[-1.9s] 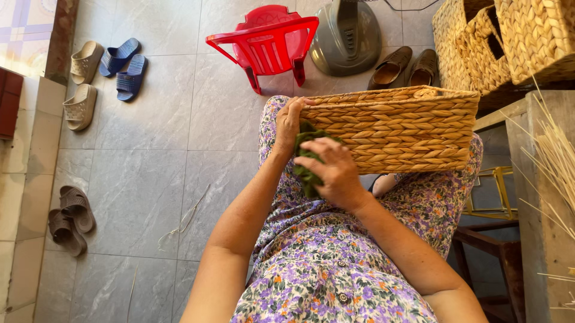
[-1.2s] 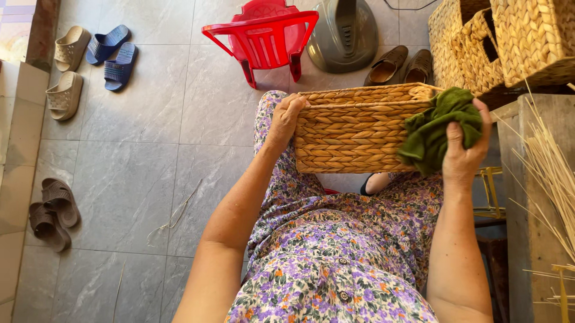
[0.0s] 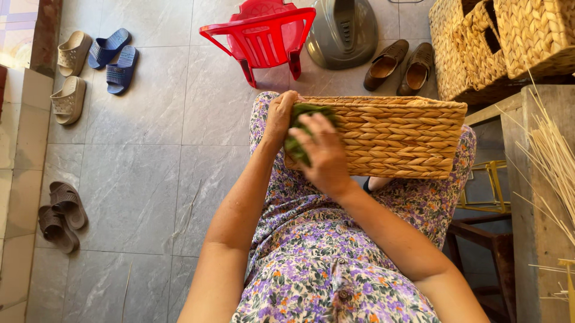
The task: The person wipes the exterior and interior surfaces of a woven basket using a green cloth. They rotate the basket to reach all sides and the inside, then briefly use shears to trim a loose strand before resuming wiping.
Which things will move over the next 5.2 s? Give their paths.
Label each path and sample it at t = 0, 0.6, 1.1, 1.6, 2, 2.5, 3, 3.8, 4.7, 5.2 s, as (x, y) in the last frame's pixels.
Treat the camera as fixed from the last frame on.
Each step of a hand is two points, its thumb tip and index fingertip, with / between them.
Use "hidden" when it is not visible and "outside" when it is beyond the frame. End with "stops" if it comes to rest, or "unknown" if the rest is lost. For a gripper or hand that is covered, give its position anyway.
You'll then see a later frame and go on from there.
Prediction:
woven rectangular basket: (377, 137) (369, 130) (375, 133) (373, 132) (375, 132) (368, 131) (376, 131) (357, 132) (429, 152) (410, 155)
green cloth: (310, 133) (443, 133) (304, 143) (428, 144) (301, 139) (451, 136) (350, 149) (449, 172) (490, 208) (510, 200)
left hand: (293, 92)/(303, 101) (294, 91)/(303, 100) (291, 93)/(301, 101) (295, 93)/(299, 104) (294, 92)/(300, 100) (295, 93)/(303, 102) (293, 95)/(302, 104) (469, 111)/(443, 108) (425, 76)/(397, 91) (365, 101)/(348, 115)
right hand: (297, 152)/(299, 128) (448, 138)/(456, 118) (298, 171)/(290, 148) (426, 144)/(436, 128) (298, 162)/(293, 140) (452, 139)/(466, 119) (336, 168)/(345, 146) (464, 167)/(461, 160) (501, 185)/(496, 164) (542, 188)/(534, 172)

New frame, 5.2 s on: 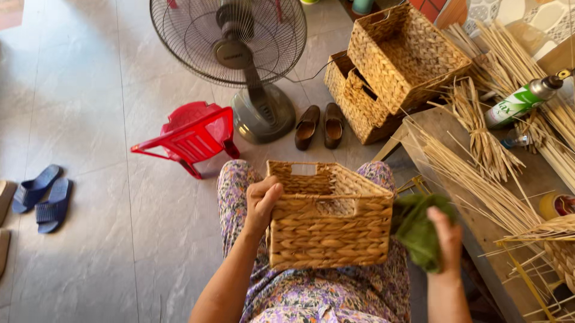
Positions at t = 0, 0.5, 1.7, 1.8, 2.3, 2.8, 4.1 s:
green cloth: (420, 229) (274, 223) (345, 217) (352, 219) (268, 236) (337, 223) (286, 222)
left hand: (278, 186)/(271, 199) (264, 179)/(272, 191) (268, 172)/(273, 188) (267, 171)/(274, 188) (267, 168)/(272, 185) (264, 169)/(271, 185) (275, 175)/(270, 189)
right hand: (433, 212)/(426, 201) (275, 256)/(259, 231) (352, 229)/(347, 213) (357, 231)/(359, 218) (271, 270)/(259, 256) (334, 243)/(336, 229) (279, 252)/(268, 237)

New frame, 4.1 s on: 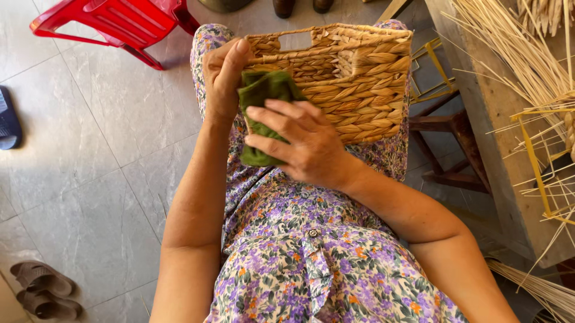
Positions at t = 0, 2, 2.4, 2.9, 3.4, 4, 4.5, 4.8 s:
woven rectangular basket: (328, 85) (247, 71) (220, 64) (279, 83) (292, 92) (300, 99) (245, 74) (271, 79)
green cloth: (270, 115) hidden hidden hidden (485, 53) stops
metal shears with loop handles: hidden hidden hidden hidden hidden hidden (430, 261) (436, 188)
left hand: (243, 41)/(242, 67) (127, 33)/(163, 38) (179, 19)/(197, 33) (176, 25)/(190, 40) (186, 35)/(206, 57) (195, 28)/(192, 37) (151, 39)/(169, 34) (175, 38)/(176, 25)
right hand: (270, 151)/(250, 137) (449, 80)/(454, 80) (409, 242)/(406, 247) (421, 273)/(420, 281) (425, 271)/(425, 280) (429, 272)/(433, 289) (449, 273)/(461, 289) (497, 232)/(491, 248)

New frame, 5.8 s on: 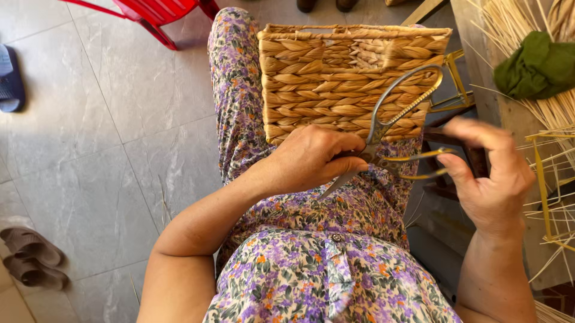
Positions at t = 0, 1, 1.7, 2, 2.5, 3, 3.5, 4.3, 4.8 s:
woven rectangular basket: (349, 83) (349, 83) (348, 91) (348, 93) (351, 93) (363, 92) (340, 91) (333, 92) (332, 91)
green cloth: (535, 67) (535, 67) (535, 67) (535, 67) (535, 67) (535, 67) (535, 67) (535, 67) (558, 92)
metal shears with loop handles: (373, 151) (391, 117) (382, 91) (375, 91) (373, 91) (540, 92) (479, 162) hidden hidden
left hand: (363, 165)/(357, 154) (293, 97)/(293, 89) (304, 74)/(306, 66) (310, 70)/(303, 66) (306, 64)/(302, 59) (234, 35)/(231, 12) (277, 40)/(256, 55) (259, 35)/(242, 57) (243, 38)/(241, 58)
right hand: (447, 154)/(460, 140) (408, 142)/(415, 97) (422, 125)/(403, 75) (413, 121)/(395, 73) (410, 122)/(387, 71) (504, 115)/(540, 86) (462, 173)/(480, 164) unknown

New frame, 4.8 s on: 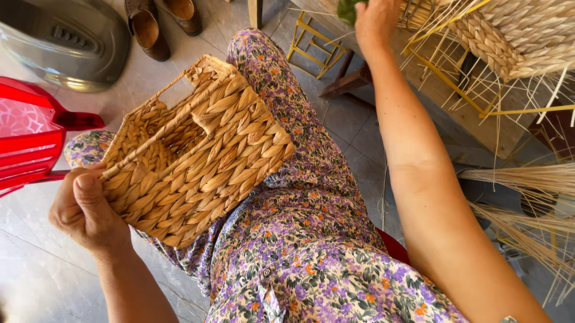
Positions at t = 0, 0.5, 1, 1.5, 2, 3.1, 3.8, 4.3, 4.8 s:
woven rectangular basket: (196, 153) (199, 152) (210, 139) (207, 150) (209, 143) (171, 164) (168, 162) (181, 148) (165, 162)
green cloth: (389, 6) outside (181, 180) (261, 114) (206, 180) (217, 165) (216, 160) (146, 226) (220, 151)
left hand: (80, 180)/(110, 180) (92, 168)/(117, 177) (102, 154)/(123, 175) (113, 154)/(129, 172) (114, 157)/(128, 178) (63, 185)/(96, 195) (54, 190)/(90, 198) (56, 185)/(94, 189) (52, 188)/(87, 193)

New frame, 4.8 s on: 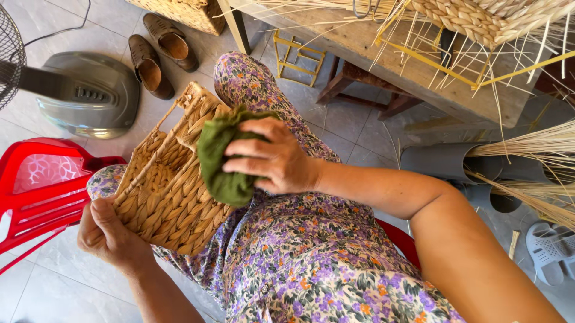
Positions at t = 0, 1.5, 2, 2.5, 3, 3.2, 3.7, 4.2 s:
woven rectangular basket: (184, 170) (192, 168) (225, 139) (224, 150) (191, 176) (192, 151) (219, 122) (224, 124)
green cloth: (232, 155) (210, 188) (283, 102) (294, 99) (251, 136) (188, 209) (167, 236) (254, 86)
left hand: (93, 203)/(123, 206) (97, 198)/(126, 209) (131, 159)/(145, 176) (142, 151)/(149, 161) (203, 97)/(204, 110) (99, 176)/(143, 191) (78, 183)/(120, 193) (107, 174)/(136, 185)
right hand: (237, 179)/(227, 171) (225, 203)/(207, 206) (289, 113)/(279, 96) (297, 102)/(290, 75) (274, 154)/(256, 125) (230, 258)/(201, 234) (189, 263)/(154, 268) (276, 100)/(249, 86)

